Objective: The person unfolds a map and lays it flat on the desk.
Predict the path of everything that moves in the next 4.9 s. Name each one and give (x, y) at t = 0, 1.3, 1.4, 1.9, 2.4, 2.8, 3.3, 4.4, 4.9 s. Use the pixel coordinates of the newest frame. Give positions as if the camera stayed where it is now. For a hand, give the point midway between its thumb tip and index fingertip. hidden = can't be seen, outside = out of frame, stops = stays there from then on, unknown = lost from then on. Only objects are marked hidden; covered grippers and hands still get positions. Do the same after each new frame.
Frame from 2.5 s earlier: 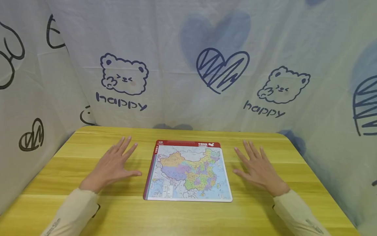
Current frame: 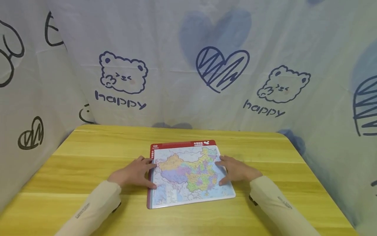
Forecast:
left hand: (157, 173) (162, 156) (163, 156) (161, 157) (160, 160) (157, 162) (152, 170) (154, 195) (155, 206)
right hand: (214, 170) (210, 179) (211, 180) (213, 181) (216, 176) (219, 172) (220, 165) (216, 156) (210, 152)

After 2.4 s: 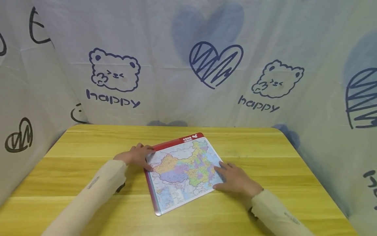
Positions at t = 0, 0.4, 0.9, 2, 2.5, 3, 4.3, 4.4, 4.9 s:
left hand: (156, 158) (152, 161) (147, 169) (150, 195) (151, 205) (152, 200) (154, 192) stops
right hand: (212, 173) (216, 169) (216, 162) (212, 153) (206, 149) (205, 150) (185, 196) (185, 198) (186, 199)

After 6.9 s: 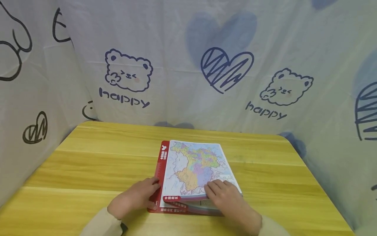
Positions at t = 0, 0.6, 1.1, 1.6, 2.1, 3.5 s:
folding map of China with red border: (193, 175) (196, 173) (200, 171) (204, 169) (206, 166) (215, 158)
left hand: (159, 192) (160, 192) (160, 193) (158, 192) (153, 190) (138, 184)
right hand: (204, 184) (211, 176) (222, 167) (232, 160) (241, 154) (275, 147)

